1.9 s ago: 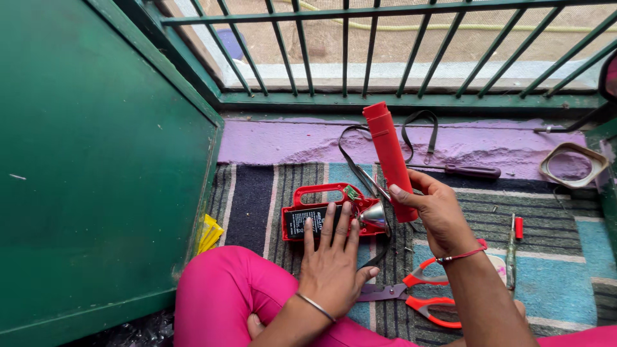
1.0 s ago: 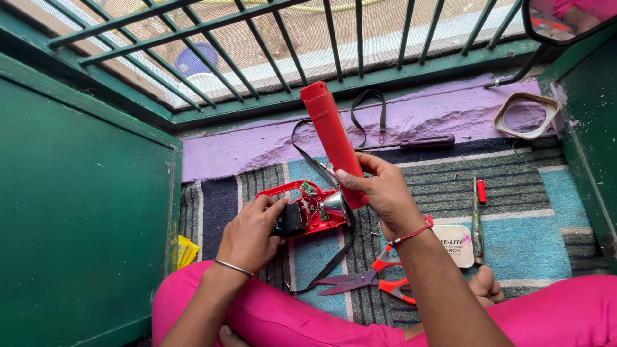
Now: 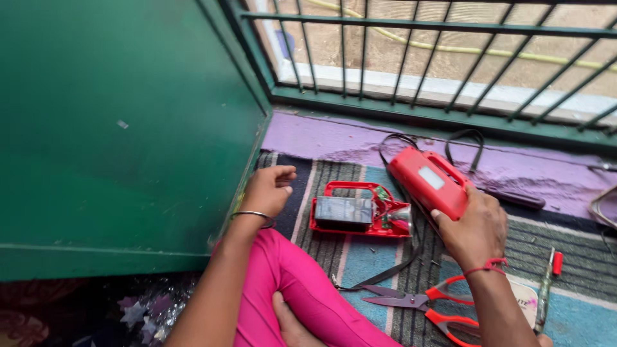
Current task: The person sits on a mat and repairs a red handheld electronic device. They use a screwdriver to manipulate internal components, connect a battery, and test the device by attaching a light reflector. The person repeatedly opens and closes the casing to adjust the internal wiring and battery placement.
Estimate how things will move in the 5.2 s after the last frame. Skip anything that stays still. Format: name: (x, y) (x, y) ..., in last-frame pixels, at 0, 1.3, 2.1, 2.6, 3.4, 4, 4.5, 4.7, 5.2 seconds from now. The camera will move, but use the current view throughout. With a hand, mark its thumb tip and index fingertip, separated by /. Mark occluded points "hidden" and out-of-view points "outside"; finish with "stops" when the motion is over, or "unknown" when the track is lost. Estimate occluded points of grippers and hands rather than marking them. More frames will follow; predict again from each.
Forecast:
red torch casing half with wiring: (359, 211) (342, 195) (340, 193) (344, 200) (338, 203) (353, 202) (335, 201) (335, 201) (330, 191)
black rectangular battery: (343, 213) (340, 205) (350, 201) (381, 176) (391, 180) (397, 176) (387, 183) (371, 192) (344, 203)
silver cone light reflector: (401, 219) (401, 219) (404, 197) hidden hidden hidden hidden hidden (382, 201)
left hand: (288, 189)/(293, 168) (301, 193)/(302, 195) (307, 193)/(303, 194) (310, 192)/(304, 197) (305, 196)/(302, 196) (352, 207)/(355, 208) (321, 173)/(323, 170) (304, 160)/(306, 162) (309, 182)/(314, 182)
right hand: (428, 209)/(467, 179) (322, 221)/(315, 184) (333, 216)/(328, 181) (377, 168)/(365, 158) (389, 169)/(377, 164) (398, 164)/(383, 155) (385, 180)/(375, 162) (363, 195)/(359, 167) (329, 217)/(325, 183)

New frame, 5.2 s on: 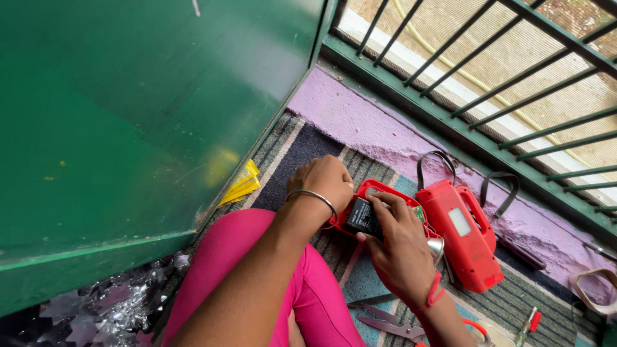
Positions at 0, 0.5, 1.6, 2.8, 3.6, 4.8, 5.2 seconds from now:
red torch casing half with wiring: (381, 212) (374, 211) (414, 239) (433, 239) (425, 227) (423, 225) (432, 222)
black rectangular battery: (370, 219) (367, 219) (390, 231) (387, 227) (385, 224) (404, 224) (401, 226)
silver cone light reflector: (436, 248) (431, 246) (444, 264) hidden hidden hidden hidden
left hand: (348, 184)/(351, 186) (343, 191)/(336, 186) (374, 246)/(401, 215) (366, 238)/(405, 212) (363, 235)/(400, 208) (399, 244)/(421, 208) (392, 242)/(413, 209)
right hand: (360, 236)/(372, 196) (361, 239)/(367, 196) (433, 269)/(435, 244) (423, 270)/(441, 234) (422, 268)/(443, 218) (420, 263)/(437, 216) (431, 259)/(441, 216)

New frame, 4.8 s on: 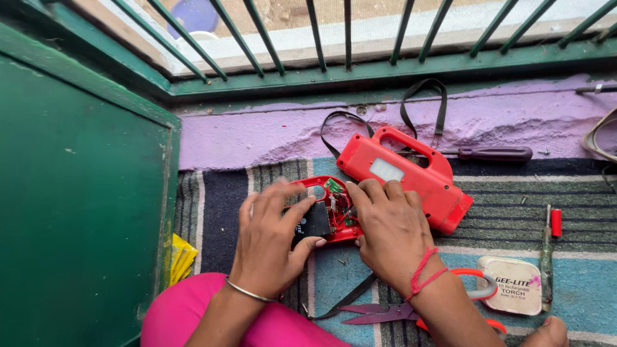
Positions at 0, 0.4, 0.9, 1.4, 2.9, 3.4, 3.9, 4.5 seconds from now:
black rectangular battery: (307, 222) (313, 221) (315, 224) (314, 225) (310, 227) (309, 225) (300, 226) (304, 237)
left hand: (319, 241)/(308, 197) (317, 241)/(310, 198) (312, 244)/(306, 200) (316, 245)/(306, 200) (310, 250)/(310, 203) (313, 246)/(310, 203) (311, 242)/(309, 201) (297, 250)/(298, 209)
right hand: (366, 234)/(349, 179) (371, 224)/(350, 178) (371, 224)/(348, 176) (371, 226)/(348, 178) (368, 227)/(346, 181) (368, 227)/(347, 186) (367, 223)/(346, 182) (342, 246)/(340, 180)

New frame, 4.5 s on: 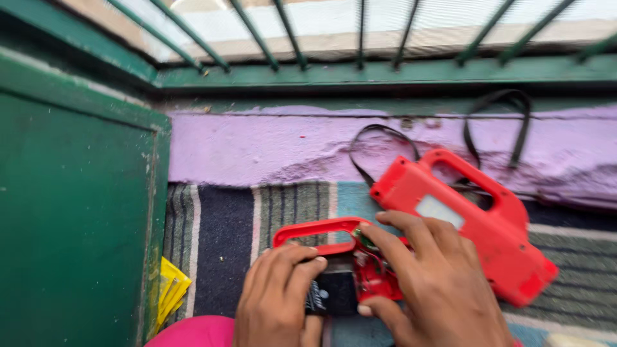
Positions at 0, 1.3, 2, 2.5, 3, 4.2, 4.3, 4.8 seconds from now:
red torch casing half with wiring: (339, 265) (347, 266) (339, 266) (348, 262) (327, 264) (370, 268) (377, 270) (384, 269)
black rectangular battery: (323, 294) (333, 290) (326, 293) (318, 289) (311, 291) (329, 279) stops
left hand: (312, 307)/(317, 258) (326, 283)/(326, 271) (331, 288)/(322, 273) (296, 324)/(285, 269) (299, 296)/(283, 270) (294, 295)/(288, 297) (293, 297)/(286, 295) (281, 303)/(275, 312)
right hand: (370, 308)/(373, 226) (383, 275)/(378, 264) (369, 285)/(366, 260) (372, 298)/(363, 246) (349, 315)/(344, 246) (421, 275)/(426, 272) (427, 280)/(430, 277) (439, 273)/(430, 266)

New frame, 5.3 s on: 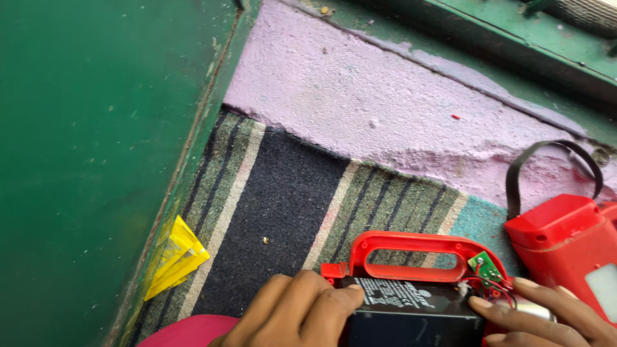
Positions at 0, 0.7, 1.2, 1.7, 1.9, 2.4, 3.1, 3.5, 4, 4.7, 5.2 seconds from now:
red torch casing half with wiring: (424, 294) (413, 307) (416, 292) (410, 300) (418, 304) outside (423, 346) outside outside (416, 326) (416, 326)
black rectangular battery: (413, 313) (397, 323) (395, 313) (391, 325) (395, 321) (414, 344) (394, 309) (410, 343) outside (381, 316) (380, 311)
silver cone light reflector: (530, 310) (514, 321) hidden hidden hidden hidden hidden hidden hidden (509, 292) (509, 292)
left hand: (338, 318)/(345, 297) (337, 307)/(331, 289) (346, 338)/(338, 271) outside/(364, 281) outside/(378, 286) outside/(384, 308) (372, 317)/(370, 267) outside/(388, 308) outside (361, 275)/(357, 235) (350, 288)/(363, 228)
right hand: outside/(500, 341) outside outside/(525, 287) outside/(527, 325) outside/(493, 323) outside outside/(559, 338) outside/(586, 299) outside/(418, 275) outside/(403, 315) outside/(415, 313)

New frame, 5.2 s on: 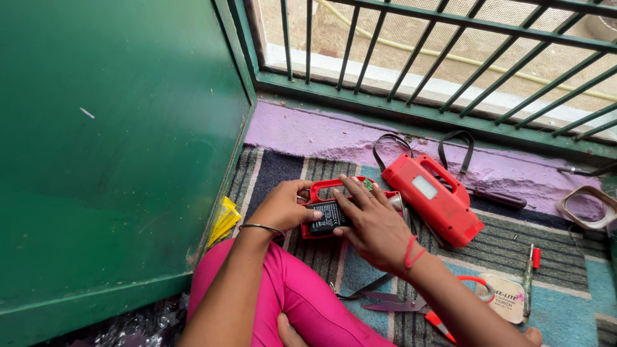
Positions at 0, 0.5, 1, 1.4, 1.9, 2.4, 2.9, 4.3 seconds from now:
red torch casing half with wiring: (345, 206) (346, 210) (353, 209) (363, 205) (370, 198) (369, 193) (376, 194) (374, 198)
black rectangular battery: (333, 215) (328, 218) (340, 215) (345, 210) (350, 212) (349, 215) (354, 212) (353, 217)
left hand: (318, 217)/(320, 189) (320, 221)/(322, 192) (334, 233)/(329, 190) (348, 230)/(353, 189) (341, 228)/(355, 191) (344, 234)/(354, 197) (363, 234)/(364, 187) (364, 237)/(361, 190)
right hand: (337, 233)/(337, 188) (339, 232)/(333, 194) (365, 242)/(384, 179) (381, 236)/(404, 177) (386, 229)/(402, 172) (390, 224)/(400, 174) (394, 222)/(398, 179) (391, 221)/(397, 180)

